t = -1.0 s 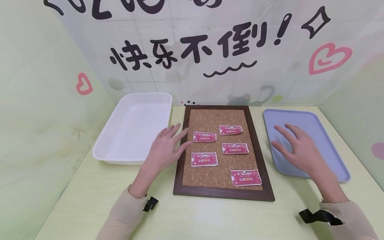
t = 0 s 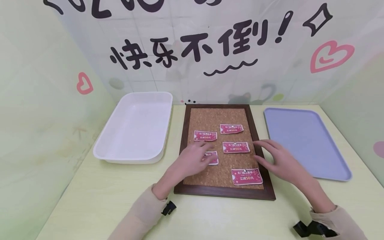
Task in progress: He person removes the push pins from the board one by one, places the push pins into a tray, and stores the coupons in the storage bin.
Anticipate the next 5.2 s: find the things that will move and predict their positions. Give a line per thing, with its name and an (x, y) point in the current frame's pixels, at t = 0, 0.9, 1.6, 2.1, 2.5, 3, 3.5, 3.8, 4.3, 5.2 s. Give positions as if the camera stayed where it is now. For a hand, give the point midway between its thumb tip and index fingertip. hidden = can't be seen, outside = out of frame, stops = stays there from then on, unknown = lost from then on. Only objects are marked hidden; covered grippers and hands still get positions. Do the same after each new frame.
pink coupon: (247, 177) (247, 177) (247, 177) (245, 177) (245, 177) (245, 177) (245, 177) (245, 177) (246, 177) (242, 170)
small metal push pin: (245, 170) (245, 170) (245, 171) hidden hidden hidden hidden hidden hidden (253, 160)
left hand: (217, 152) (232, 170) (233, 174) (231, 173) (232, 173) (231, 173) (231, 173) (232, 173) (232, 173) (230, 165)
right hand: (256, 152) (246, 173) (246, 173) (245, 173) (245, 173) (245, 173) (246, 173) (246, 173) (247, 172) (255, 163)

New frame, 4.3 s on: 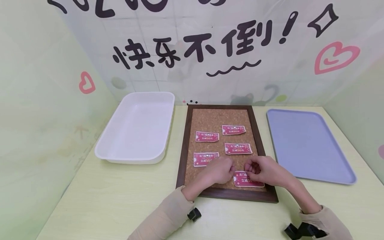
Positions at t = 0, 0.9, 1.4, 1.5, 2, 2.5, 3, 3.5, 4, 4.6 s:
pink coupon: (248, 179) (244, 171) (235, 157) (232, 154) (214, 136) (189, 121) (166, 115) (153, 117) (152, 126) (152, 130)
small metal push pin: hidden (256, 161) (263, 153) (266, 150) (282, 141) (295, 135) (305, 133) (316, 137) (318, 143) (317, 145)
left hand: (234, 174) (233, 167) (223, 155) (220, 153) (202, 138) (177, 126) (154, 122) (142, 125) (142, 132) (141, 135)
right hand: (249, 174) (258, 165) (267, 156) (270, 154) (285, 145) (299, 138) (310, 135) (319, 139) (323, 145) (323, 146)

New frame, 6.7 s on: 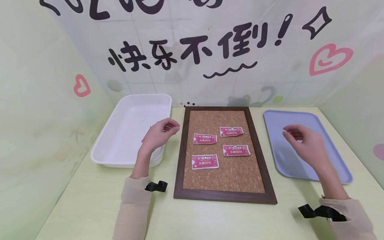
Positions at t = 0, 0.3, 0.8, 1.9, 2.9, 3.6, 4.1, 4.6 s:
left hand: (179, 128) (190, 136) (196, 147) (197, 156) stops
right hand: (286, 132) (270, 135) (241, 145) (206, 158) stops

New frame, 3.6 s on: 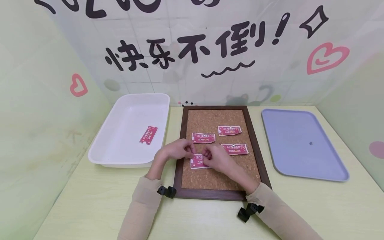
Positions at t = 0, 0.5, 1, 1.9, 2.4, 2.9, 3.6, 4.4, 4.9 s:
pink coupon: (202, 161) (201, 161) (202, 161) (202, 156) (197, 152) (186, 142) (169, 131) (148, 130) (146, 135)
small metal push pin: hidden hidden hidden (217, 140) (231, 131) (247, 125) (268, 120) (295, 124) (311, 136)
left hand: (194, 156) (194, 156) (194, 156) (191, 151) (187, 147) (175, 140) (158, 132) (137, 131) (134, 135)
right hand: (205, 159) (205, 159) (205, 159) (220, 144) (234, 135) (249, 129) (271, 122) (299, 126) (314, 136)

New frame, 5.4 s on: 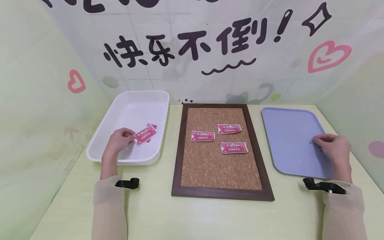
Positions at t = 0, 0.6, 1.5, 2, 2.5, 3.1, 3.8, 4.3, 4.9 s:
left hand: (134, 136) (132, 133) (148, 125) (162, 125) (180, 130) (201, 137) (218, 145) (222, 145) (224, 145)
right hand: (316, 141) (321, 138) (309, 124) (294, 120) (282, 121) (252, 132) (235, 144) stops

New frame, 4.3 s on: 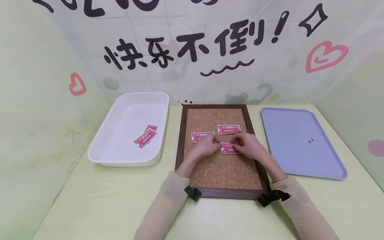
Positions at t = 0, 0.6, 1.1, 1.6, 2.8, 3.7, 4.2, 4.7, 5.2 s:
pink coupon: (232, 149) (232, 149) (232, 148) (231, 148) (227, 142) (194, 126) (176, 121) (163, 121) (153, 124)
small metal push pin: (233, 144) hidden hidden hidden (244, 130) (268, 123) (289, 123) (303, 130) (306, 135)
left hand: (222, 145) (223, 146) (224, 148) (223, 149) (216, 143) (182, 130) (165, 126) (152, 127) (143, 131)
right hand: (233, 144) (233, 144) (233, 144) (234, 144) (247, 133) (271, 124) (294, 124) (307, 130) (310, 135)

